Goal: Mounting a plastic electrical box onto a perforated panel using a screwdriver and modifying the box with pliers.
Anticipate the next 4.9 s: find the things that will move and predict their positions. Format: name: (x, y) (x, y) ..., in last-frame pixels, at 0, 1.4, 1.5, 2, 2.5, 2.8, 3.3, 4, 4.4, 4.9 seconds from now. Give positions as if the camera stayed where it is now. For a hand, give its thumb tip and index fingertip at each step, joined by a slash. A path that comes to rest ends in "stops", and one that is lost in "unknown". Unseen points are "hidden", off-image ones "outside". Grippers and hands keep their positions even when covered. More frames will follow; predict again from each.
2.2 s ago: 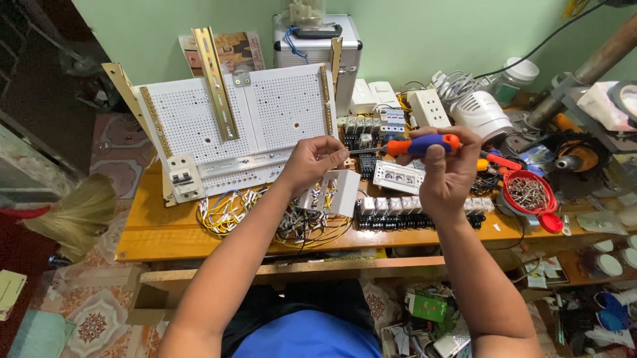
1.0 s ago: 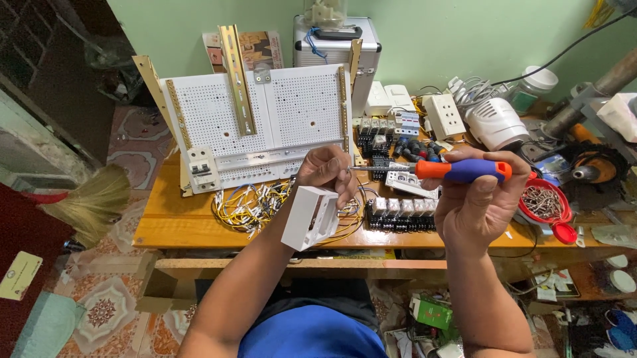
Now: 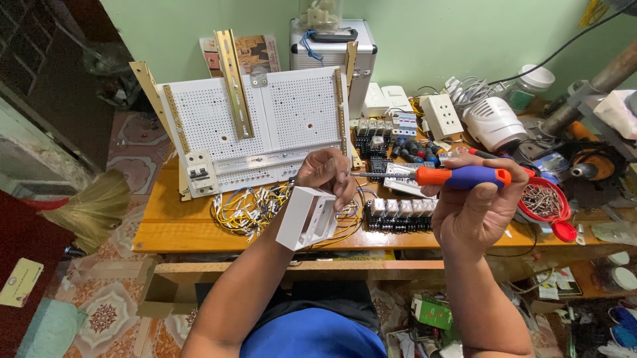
white plastic electrical box: (307, 218) (328, 192) (323, 195) (312, 94) (320, 93) (321, 94) (326, 96) stops
orange and blue screwdriver: (441, 177) (438, 183) (442, 186) (431, 202) (433, 210) (430, 210) (432, 211) (394, 111) (359, 85) (345, 84)
left hand: (336, 166)/(339, 180) (307, 147)/(328, 150) (289, 162)/(312, 166) (292, 83)/(293, 84) (304, 84)/(304, 61) (306, 85)/(307, 63) (310, 84)/(312, 72) (314, 82)/(319, 66) stops
right hand: (491, 187)/(492, 168) (447, 194)/(457, 188) (451, 196)/(461, 191) (440, 212)/(451, 207) (443, 219)/(452, 214) (439, 219)/(449, 214) (441, 221)/(450, 215) (399, 115)/(412, 109) (363, 90)/(373, 80) (350, 92)/(354, 82)

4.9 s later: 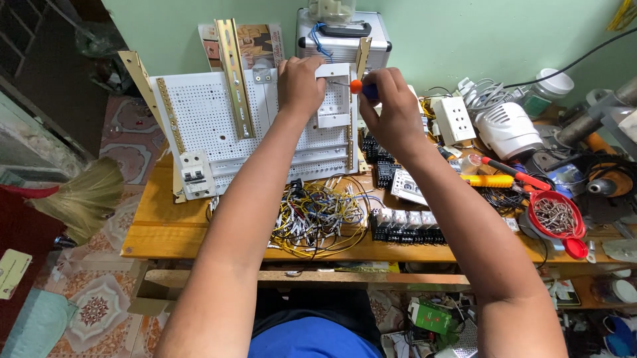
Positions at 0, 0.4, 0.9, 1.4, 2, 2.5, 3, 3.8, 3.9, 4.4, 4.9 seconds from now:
orange and blue screwdriver: (358, 87) (357, 86) (343, 84) hidden hidden (353, 78) (355, 79) (344, 82) (343, 82) (348, 75) (351, 81)
right hand: (363, 95)/(368, 84) (364, 93)/(368, 84) (344, 81)/(353, 81) (341, 72)/(336, 69) (327, 68)/(360, 69) (348, 80)/(366, 72) (343, 76)/(370, 82) (340, 71)/(363, 74) (349, 85)/(356, 67) (343, 76)/(359, 67) (338, 81)/(366, 80)

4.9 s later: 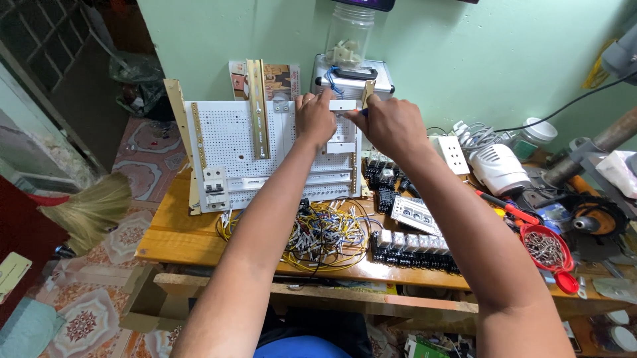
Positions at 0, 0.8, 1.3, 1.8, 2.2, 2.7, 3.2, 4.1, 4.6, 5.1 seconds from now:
right hand: (353, 111)/(376, 113) (358, 114)/(366, 103) (363, 115)/(366, 97) (358, 121)/(362, 99) (353, 113)/(370, 101) (356, 116)/(368, 104) (361, 117)/(363, 101) (351, 112)/(370, 106) (345, 114)/(375, 99) (342, 112)/(374, 105)

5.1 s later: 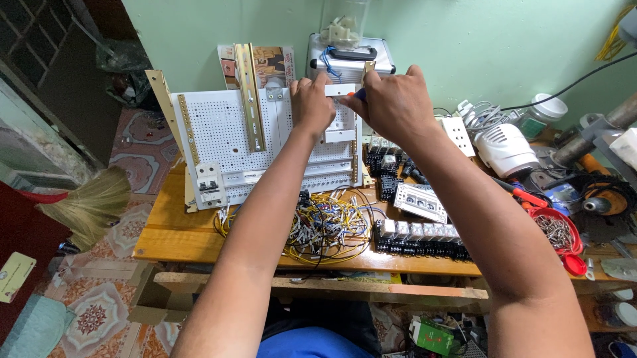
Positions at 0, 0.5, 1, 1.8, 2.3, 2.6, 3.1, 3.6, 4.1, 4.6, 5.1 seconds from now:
right hand: (340, 98)/(374, 89) (344, 97)/(370, 81) (350, 93)/(371, 85) (347, 96)/(362, 92) (347, 92)/(359, 89) (347, 96)/(354, 84) (345, 91)/(374, 81) (347, 94)/(371, 84) (350, 94)/(367, 85) (345, 93)/(379, 99) (359, 102)/(362, 83)

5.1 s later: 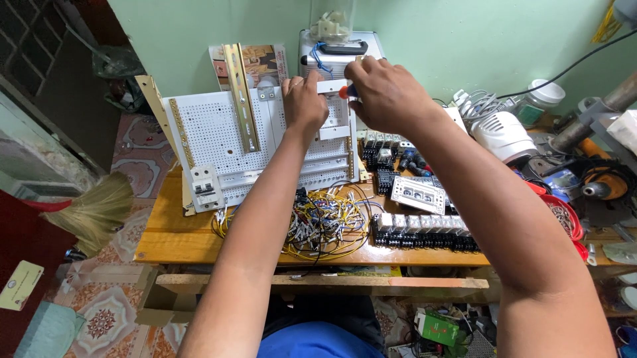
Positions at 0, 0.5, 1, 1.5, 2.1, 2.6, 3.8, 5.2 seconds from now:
orange and blue screwdriver: (345, 92) (344, 92) (349, 90) (342, 92) (340, 94) (343, 90) (350, 92) (495, 278)
left hand: (314, 95)/(321, 82) (314, 96)/(321, 83) (313, 95)/(320, 82) (314, 96)/(319, 82) (312, 96)/(318, 83) (314, 95)/(319, 81) (326, 107)/(323, 75) (359, 158)/(363, 156)
right hand: (349, 97)/(352, 77) (339, 90)/(357, 83) (334, 86)/(367, 87) (331, 94)/(360, 83) (338, 94)/(348, 83) (329, 88)/(356, 79) (344, 84)/(373, 93) (533, 279)/(507, 277)

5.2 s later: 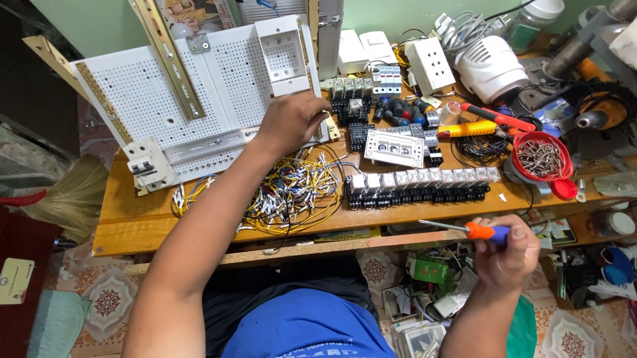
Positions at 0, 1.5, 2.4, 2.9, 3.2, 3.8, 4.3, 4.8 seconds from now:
orange and blue screwdriver: (478, 231) (327, 153) (324, 153) stops
left hand: (326, 114)/(329, 111) (309, 145)/(307, 143) (311, 140)/(309, 137) (309, 144)/(309, 140) (308, 144)/(308, 139) (308, 142)/(307, 138) (309, 139)/(307, 137) (310, 136)/(308, 137)
right hand: (518, 230)/(491, 229) (329, 160)/(332, 149) (329, 159)/(322, 148) (329, 155)/(323, 147) (328, 158)/(320, 150) (327, 165)/(315, 154) (326, 166)/(317, 156) (323, 162)/(321, 152)

